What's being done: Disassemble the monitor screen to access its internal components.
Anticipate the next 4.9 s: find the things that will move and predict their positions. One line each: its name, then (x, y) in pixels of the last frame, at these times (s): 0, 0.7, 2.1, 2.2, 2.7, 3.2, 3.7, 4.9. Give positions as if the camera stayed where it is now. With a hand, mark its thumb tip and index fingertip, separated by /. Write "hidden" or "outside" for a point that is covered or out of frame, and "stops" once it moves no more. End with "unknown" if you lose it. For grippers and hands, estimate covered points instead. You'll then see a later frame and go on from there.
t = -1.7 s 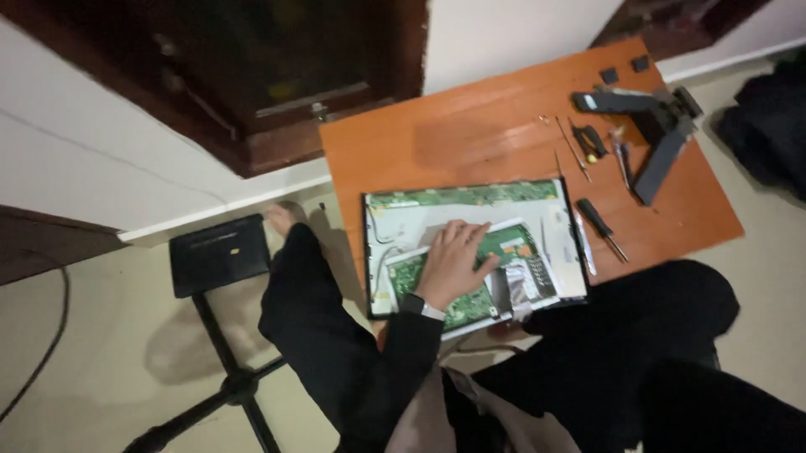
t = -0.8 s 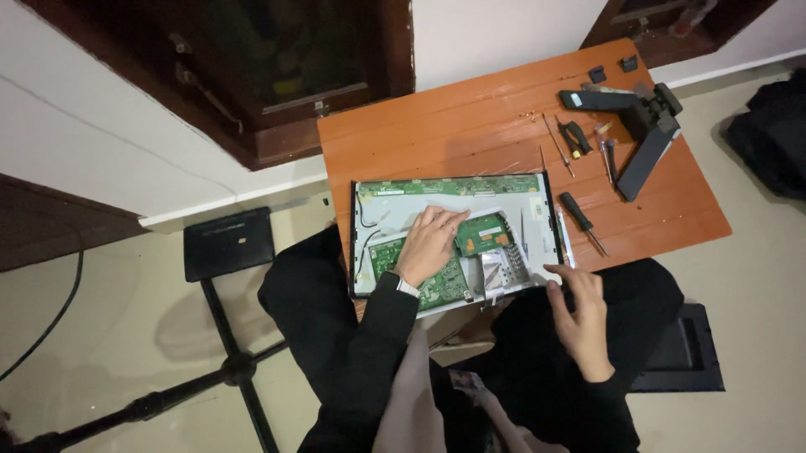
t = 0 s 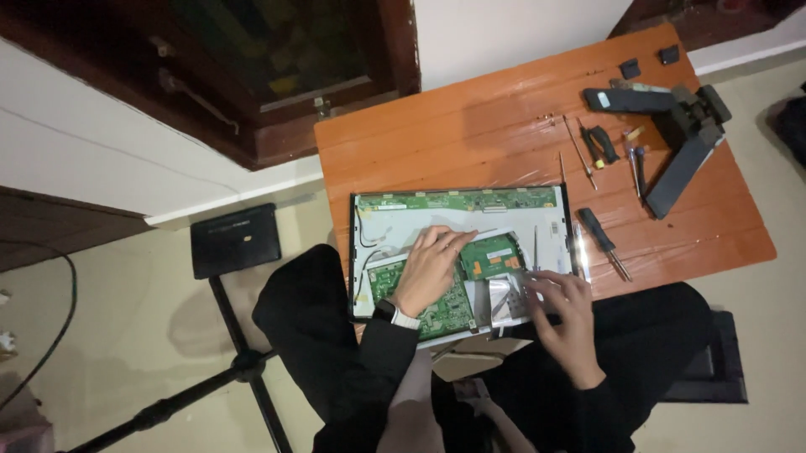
perforated metal chassis with circuit boards: (448, 291) (441, 293) (442, 281) (444, 280) stops
left hand: (446, 258)/(475, 229) (448, 252)/(461, 228) (361, 248)/(353, 234) (355, 244)/(346, 242) (347, 240)/(351, 227) (343, 236)/(343, 223) (347, 231)/(337, 221) (340, 238)/(352, 230)
right hand: (532, 298)/(523, 282) (507, 294)/(488, 282) (528, 281)/(538, 288) (530, 282)/(539, 284) (534, 280)/(542, 279) (554, 277)/(558, 275) (552, 277)/(557, 278) (509, 317)/(483, 291)

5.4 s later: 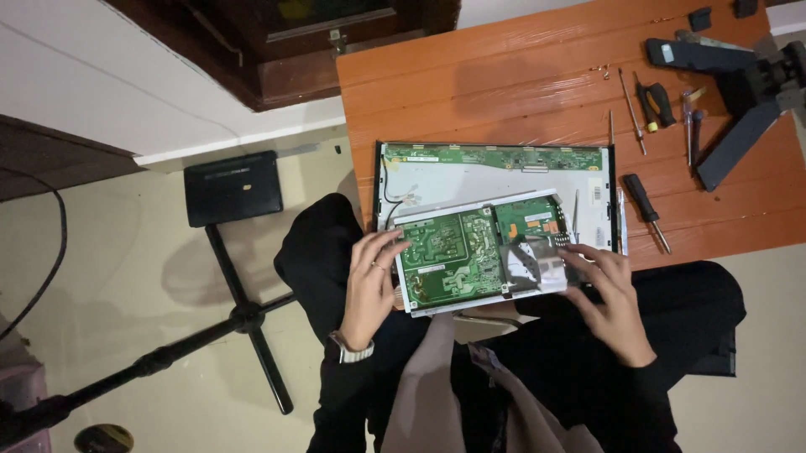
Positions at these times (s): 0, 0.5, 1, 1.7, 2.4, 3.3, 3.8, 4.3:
perforated metal chassis with circuit boards: (482, 250) (482, 248) (482, 250) (503, 224) (502, 215) (492, 220) (490, 226) (483, 223)
small screwdriver with translucent purple handle: (576, 219) (576, 219) (576, 219) hidden hidden hidden hidden (683, 213)
left hand: (384, 261)/(410, 243) (403, 261)/(409, 251) (403, 292)/(412, 234) (415, 221)/(413, 227) (403, 201)/(407, 209) (421, 221)/(401, 206) (427, 226)/(408, 208) (415, 218)/(407, 199)
right hand: (560, 290)/(560, 256) (578, 291)/(555, 262) (561, 284)/(564, 278) (598, 204)/(604, 207) (577, 162)/(582, 176) (583, 234)/(588, 218) (579, 238)/(585, 227) (676, 222)/(689, 225)

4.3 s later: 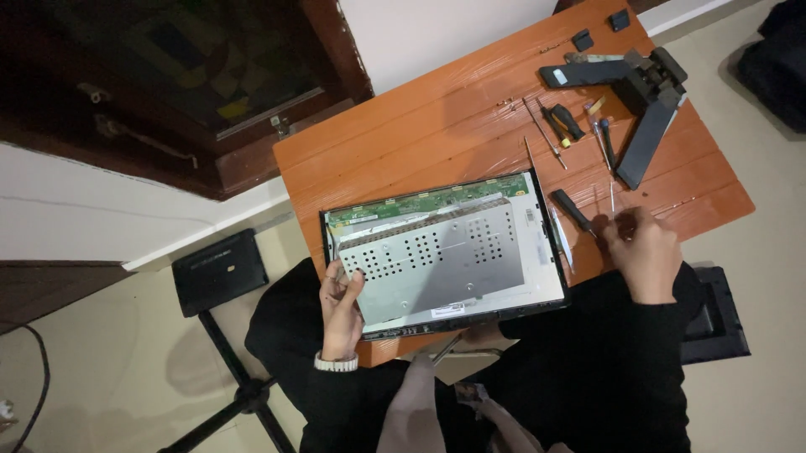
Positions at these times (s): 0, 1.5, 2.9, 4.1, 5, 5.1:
perforated metal chassis with circuit boards: (432, 260) (445, 276) (443, 267) (431, 262) (431, 269) (432, 270)
left hand: (359, 273)/(351, 257) (322, 313)/(336, 259) (362, 273)/(356, 255) (369, 263)/(351, 238) (366, 266)/(356, 248) (367, 267)/(356, 249)
right hand: (607, 221)/(622, 221) (505, 265)/(522, 231) (501, 220)/(508, 203) (461, 202)/(465, 196) (472, 204)/(474, 201) (470, 208)/(475, 205)

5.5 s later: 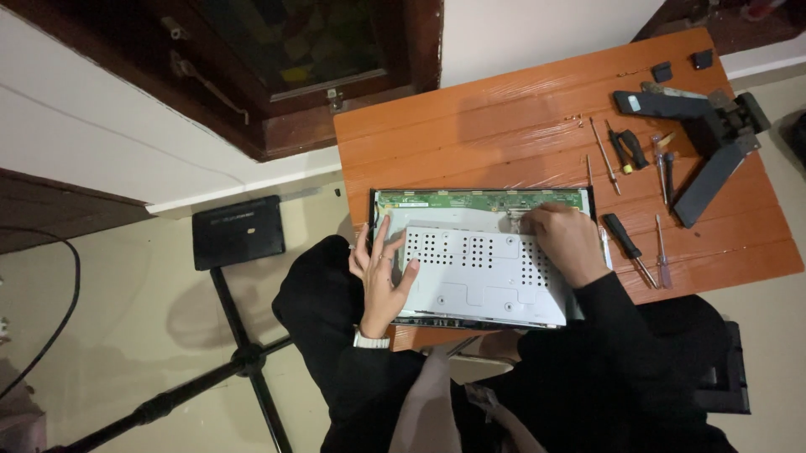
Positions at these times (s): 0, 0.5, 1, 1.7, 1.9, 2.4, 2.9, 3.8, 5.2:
left hand: (419, 258)/(409, 239) (419, 260)/(409, 239) (420, 261)/(410, 238) (419, 258)/(409, 237) (418, 257)/(408, 236) (473, 248)/(454, 223) (484, 256)/(465, 238) (503, 201)/(501, 200) (499, 205)/(500, 204)
right hand: (535, 219)/(529, 221) (531, 218)/(529, 220) (534, 216)/(531, 221) (526, 219)/(528, 214) (525, 219)/(527, 214) (521, 213)/(526, 213) (524, 213)/(525, 212) (524, 204)/(528, 201) (523, 203)/(526, 202)

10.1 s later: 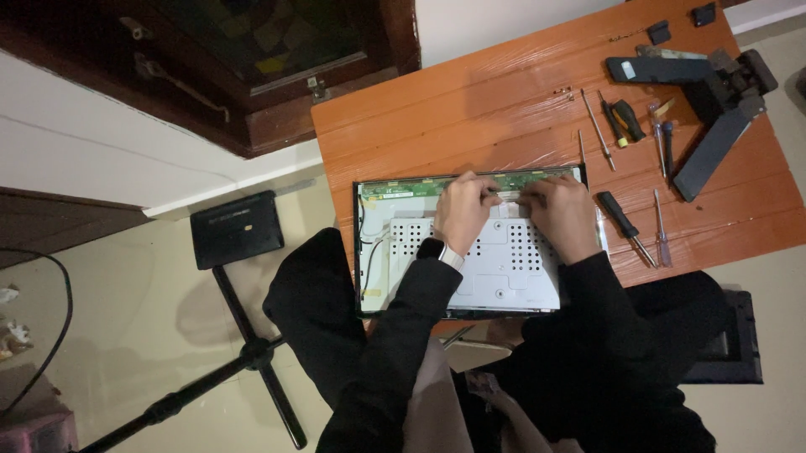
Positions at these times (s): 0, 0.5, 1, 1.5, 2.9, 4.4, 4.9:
LCD monitor panel with black frame: (474, 242) (474, 242) (474, 242) (474, 242) (463, 277) (452, 270) (450, 269)
perforated metal chassis with circuit boards: (474, 264) (474, 264) (474, 264) (474, 264) (462, 291) (447, 287) (445, 287)
left hand: (499, 200)/(497, 190) (499, 201)/(499, 196) (497, 201)/(499, 196) (499, 198)/(500, 194) (493, 228)/(494, 222) (485, 239)/(490, 223) (492, 239)/(495, 221)
right hand: (526, 196)/(525, 195) (522, 196)/(522, 194) (516, 194)/(520, 196) (522, 191)/(522, 192) (584, 298)/(595, 282) (508, 240)/(511, 232) (510, 240)/(510, 232)

